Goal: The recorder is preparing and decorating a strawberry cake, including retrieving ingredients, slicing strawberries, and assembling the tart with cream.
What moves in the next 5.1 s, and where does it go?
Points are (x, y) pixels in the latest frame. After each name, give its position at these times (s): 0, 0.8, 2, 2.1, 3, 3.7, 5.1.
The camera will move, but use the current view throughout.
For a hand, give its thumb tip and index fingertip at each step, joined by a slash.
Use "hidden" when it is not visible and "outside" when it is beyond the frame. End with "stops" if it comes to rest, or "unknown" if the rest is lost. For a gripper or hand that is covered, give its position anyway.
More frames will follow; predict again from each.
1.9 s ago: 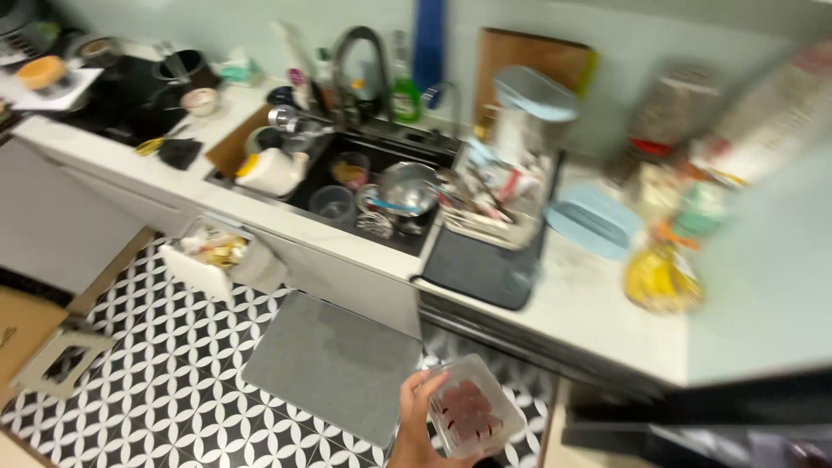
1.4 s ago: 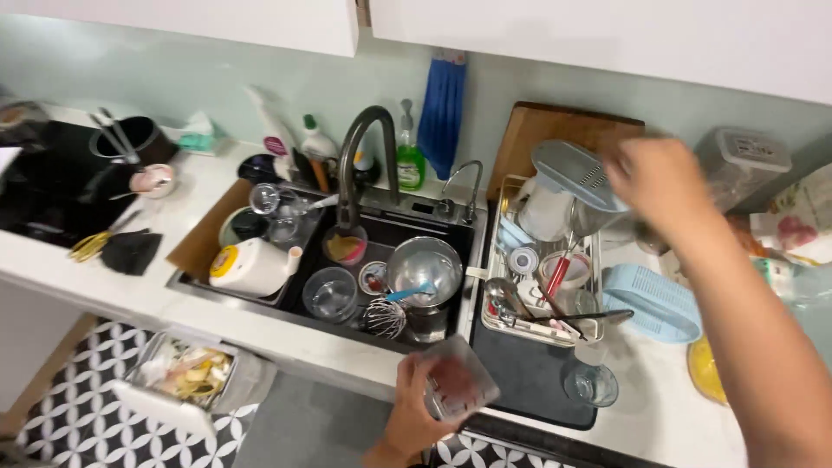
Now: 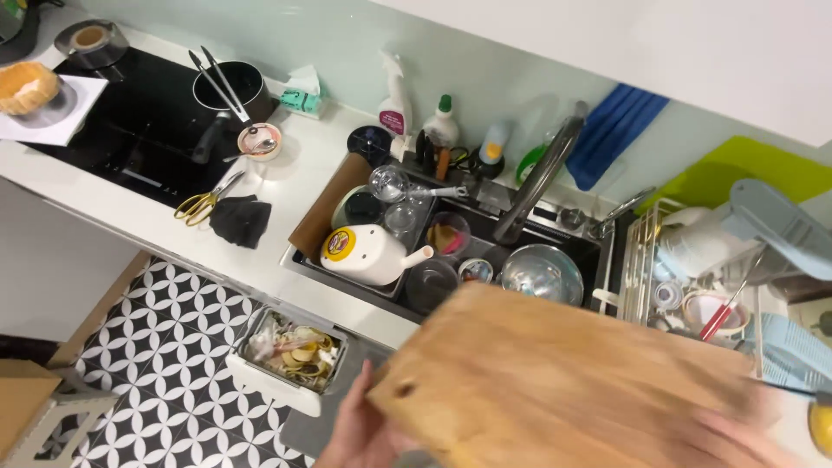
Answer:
clear plastic strawberry container: hidden (569, 382) (515, 335) (509, 321) (552, 385) (560, 400) (569, 403)
wooden cutting board: (566, 390) (401, 347) (408, 340) stops
left hand: (379, 353)/(422, 362) (338, 390)/(342, 376) (501, 328)/(520, 325) (488, 311)/(522, 310) (553, 349)/(577, 403) (533, 375)/(547, 421) (451, 106)/(456, 90)

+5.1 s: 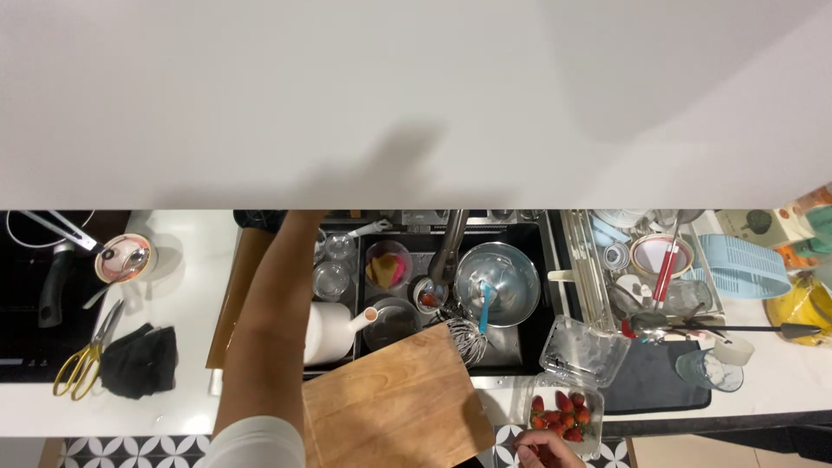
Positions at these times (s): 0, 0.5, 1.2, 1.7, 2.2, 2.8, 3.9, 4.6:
small knife with wooden handle: hidden hidden outside outside outside hidden (435, 443) outside
strawberry: (523, 446) (423, 409) outside outside outside hidden (371, 400) (371, 400)
strawberry: hidden hidden hidden hidden hidden hidden (483, 412) outside
left hand: (334, 146)/(331, 128) (205, 374)/(198, 371) outside outside outside outside outside/(427, 433) outside
right hand: (520, 444)/(521, 440) (412, 420)/(402, 406) outside outside outside (354, 420)/(351, 395) (492, 432)/(489, 404) outside

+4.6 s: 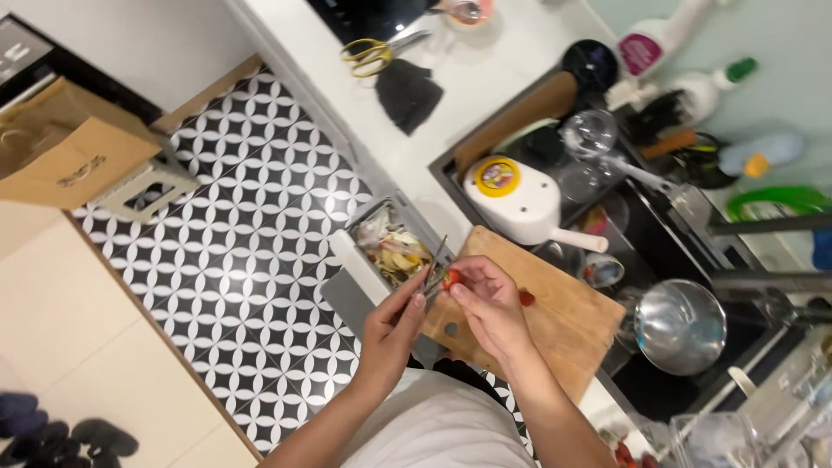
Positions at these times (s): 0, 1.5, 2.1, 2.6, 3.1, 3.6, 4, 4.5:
small knife with wooden handle: (432, 269) hidden (440, 246) (485, 281) (536, 321) (478, 279) (441, 259) (432, 257)
strawberry: (451, 278) (547, 298) stops
strawberry: hidden hidden hidden (609, 443) (618, 357) (481, 272) (448, 254) (441, 258)
left hand: (426, 306)/(431, 274) (400, 250)/(404, 250) (457, 253)/(451, 272) (502, 295)/(487, 308) (528, 336)/(539, 307) (466, 304)/(471, 267) (430, 282)/(431, 248) (426, 275)/(428, 247)
right hand: (457, 288)/(458, 270) (555, 306)/(564, 292) (663, 462)/(666, 448) (627, 461)/(633, 444) (647, 384)/(649, 357) (482, 289)/(486, 264) (451, 259)/(451, 246) (444, 260)/(442, 253)

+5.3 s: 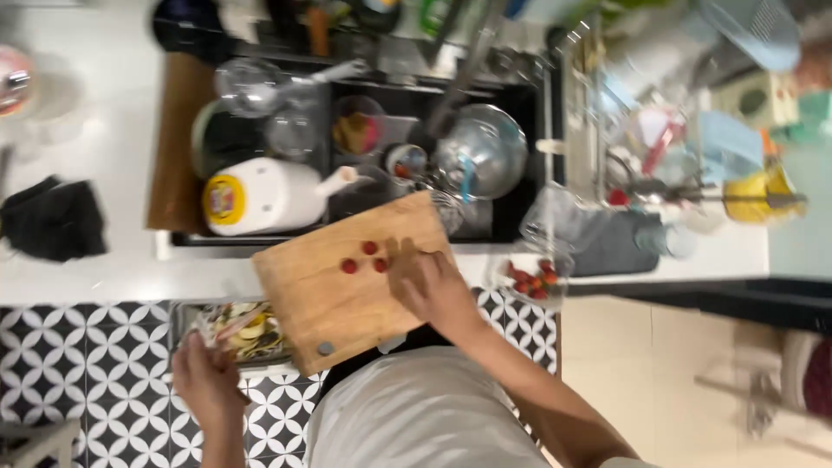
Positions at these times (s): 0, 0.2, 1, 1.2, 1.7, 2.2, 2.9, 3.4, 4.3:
small knife with wooden handle: (183, 345) (178, 340) (254, 336) (278, 334) (185, 378) (180, 388) (187, 356) (192, 337) hidden
strawberry: hidden hidden (381, 284) (299, 307) (238, 340) (236, 338) (388, 258) (394, 247) (394, 247)
left hand: (196, 339)/(205, 340) (219, 330)/(212, 326) (333, 354)/(318, 315) (285, 371)/(254, 333) (186, 414)/(174, 383) (176, 420)/(159, 387) (209, 360)/(214, 352) (234, 324)/(239, 338) (322, 330)/(323, 333)
right hand: (414, 286)/(422, 262) (537, 278)/(534, 274) (389, 292)/(378, 280) (283, 332)/(280, 316) (202, 368)/(192, 358) (196, 370)/(191, 359) (364, 280)/(359, 268) (520, 275)/(520, 272) (556, 289)/(537, 269)

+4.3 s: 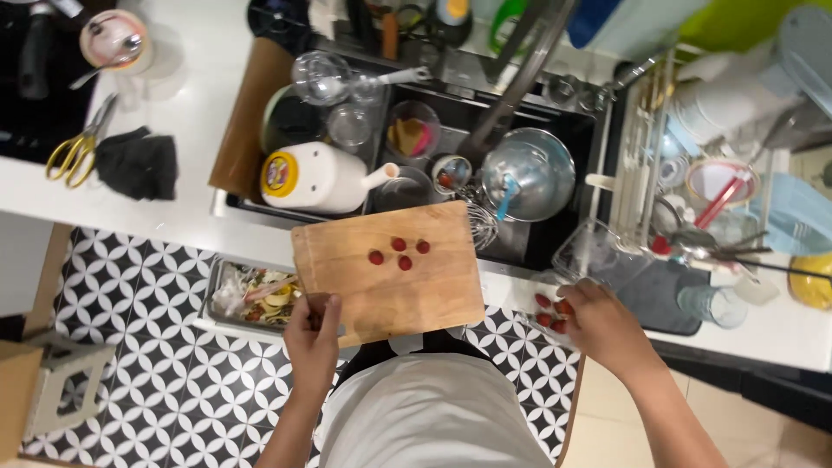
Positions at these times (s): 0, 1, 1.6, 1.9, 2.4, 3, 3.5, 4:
small knife with wooden handle: hidden (184, 322) (205, 303) (252, 279) (318, 247) (342, 242) stops
strawberry: (563, 307) (211, 316) (218, 312) (251, 316) hidden hidden hidden hidden
left hand: (334, 300)/(334, 304) (192, 344)/(194, 315) (208, 333)/(205, 306) (221, 314)/(220, 301) (316, 277)/(301, 247) (445, 165)/(442, 106) (463, 131)/(467, 137) (478, 142)/(472, 126)
right hand: (573, 318)/(557, 294) (217, 317)/(212, 300) (225, 315)/(223, 299) (258, 310)/(254, 302) (353, 267)/(369, 229) (495, 168)/(471, 171) (471, 147)/(464, 151) (474, 139)/(459, 140)

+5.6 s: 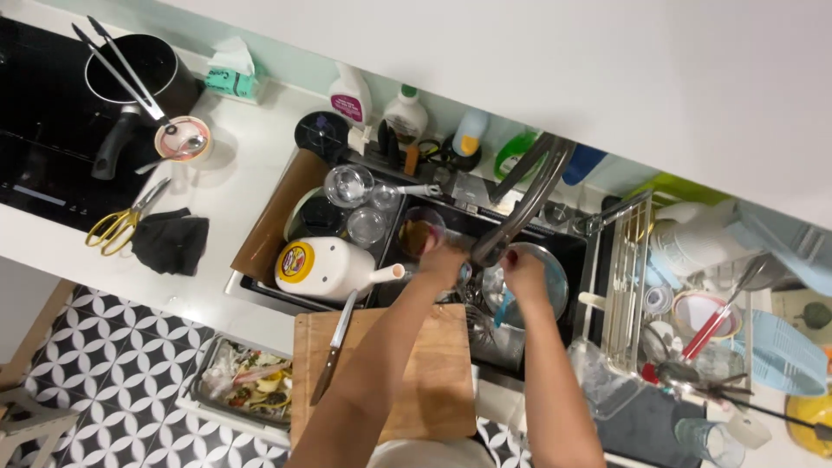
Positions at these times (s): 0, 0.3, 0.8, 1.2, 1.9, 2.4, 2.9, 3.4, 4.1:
small knife with wooden handle: (335, 346) (335, 346) (335, 346) (326, 345) (332, 347) (336, 348) (306, 375) (311, 392) (320, 389)
left hand: (462, 274)/(455, 265) (460, 271)/(455, 269) (461, 317)/(471, 300) (328, 380)/(324, 362) (310, 398)/(307, 360) (327, 367)/(332, 348) (311, 408)/(307, 388) (306, 434)/(320, 384) (308, 442)/(326, 387)
right hand: (505, 260)/(510, 257) (517, 272)/(519, 262) (515, 257)/(517, 251) (397, 360)/(395, 344) (383, 377)/(381, 351) (382, 370)/(383, 345) (344, 366)/(349, 352) (341, 353)/(343, 345) (343, 354)/(346, 349)

